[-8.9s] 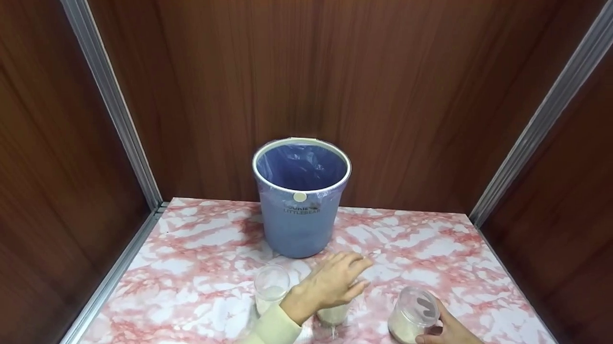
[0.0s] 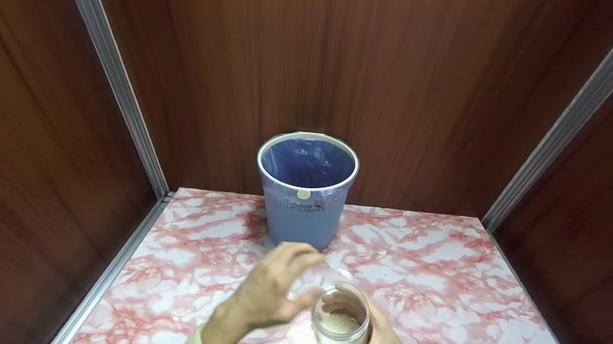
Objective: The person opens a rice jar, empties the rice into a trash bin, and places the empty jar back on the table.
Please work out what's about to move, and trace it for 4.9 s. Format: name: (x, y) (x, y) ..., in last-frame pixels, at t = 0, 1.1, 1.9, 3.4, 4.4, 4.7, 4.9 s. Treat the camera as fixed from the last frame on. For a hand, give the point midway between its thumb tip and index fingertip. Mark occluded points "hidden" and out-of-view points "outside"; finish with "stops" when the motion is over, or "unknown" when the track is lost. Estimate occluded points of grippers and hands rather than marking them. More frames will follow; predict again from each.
clear plastic jar: hidden (374, 279) (376, 223) (357, 170) (352, 168) stops
clear round jar lid: (308, 279) (223, 293) hidden hidden hidden hidden hidden
left hand: (328, 273) (250, 283) (253, 290) (249, 286) stops

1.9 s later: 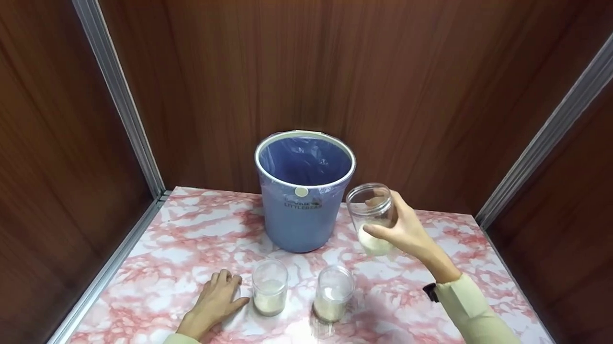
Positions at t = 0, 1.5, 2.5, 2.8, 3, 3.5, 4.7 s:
clear plastic jar: (374, 220) (354, 167) (349, 166) (348, 166) stops
right hand: (374, 206) (349, 164) (342, 162) (340, 163) stops

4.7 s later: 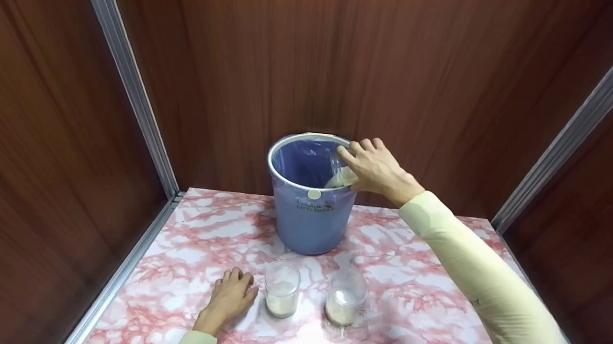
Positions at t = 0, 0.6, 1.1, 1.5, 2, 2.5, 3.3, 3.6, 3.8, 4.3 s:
clear plastic jar: (357, 167) (355, 166) (353, 165) (353, 165) (350, 166) (348, 163) (345, 160) (341, 158) stops
right hand: (351, 168) (350, 168) (349, 168) (347, 168) (344, 167) (342, 158) (338, 160) (335, 162) (332, 163) (331, 159)

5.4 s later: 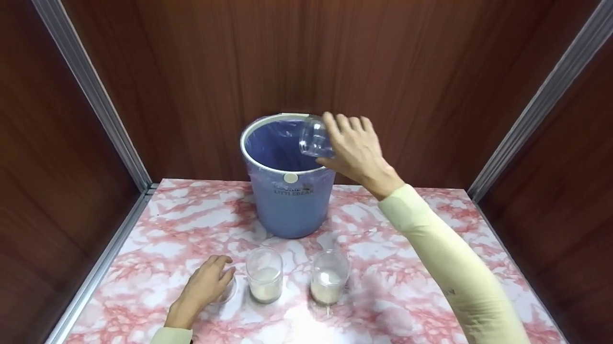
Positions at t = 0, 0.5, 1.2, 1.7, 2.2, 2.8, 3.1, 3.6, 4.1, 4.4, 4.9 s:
clear plastic jar: (328, 140) (347, 175) (374, 239) (381, 250) (391, 254) (396, 255) stops
clear plastic jar: (329, 277) (329, 277) (329, 277) (330, 279) (332, 280) (331, 280) (330, 282) (345, 296) (352, 307) (353, 311) (349, 303)
clear round jar lid: (330, 265) (330, 265) (330, 265) (331, 266) (334, 268) (332, 268) (330, 268) (343, 276) (351, 283) (352, 290) (347, 283)
left hand: (238, 261) (249, 246) (318, 258) (347, 267) (357, 269) (353, 272) (349, 274) (365, 282) (376, 287) (379, 295) (376, 285)
right hand: (326, 136) (347, 172) (380, 229) (388, 243) (398, 246) (406, 248) (419, 248) (410, 241) (367, 280) (357, 299) (346, 296)

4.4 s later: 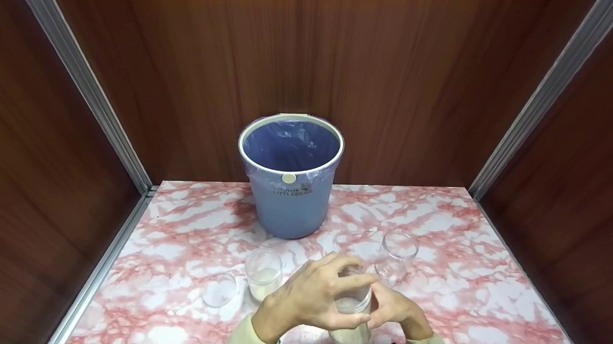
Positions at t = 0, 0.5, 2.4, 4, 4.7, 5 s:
clear plastic jar: (351, 312) (347, 303) (356, 329) (341, 323) (332, 301) (340, 314)
clear round jar lid: (351, 290) (345, 283) (355, 319) (341, 312) (328, 285) (337, 300)
left hand: (377, 295) (374, 285) (388, 326) (372, 315) (359, 280) (370, 311)

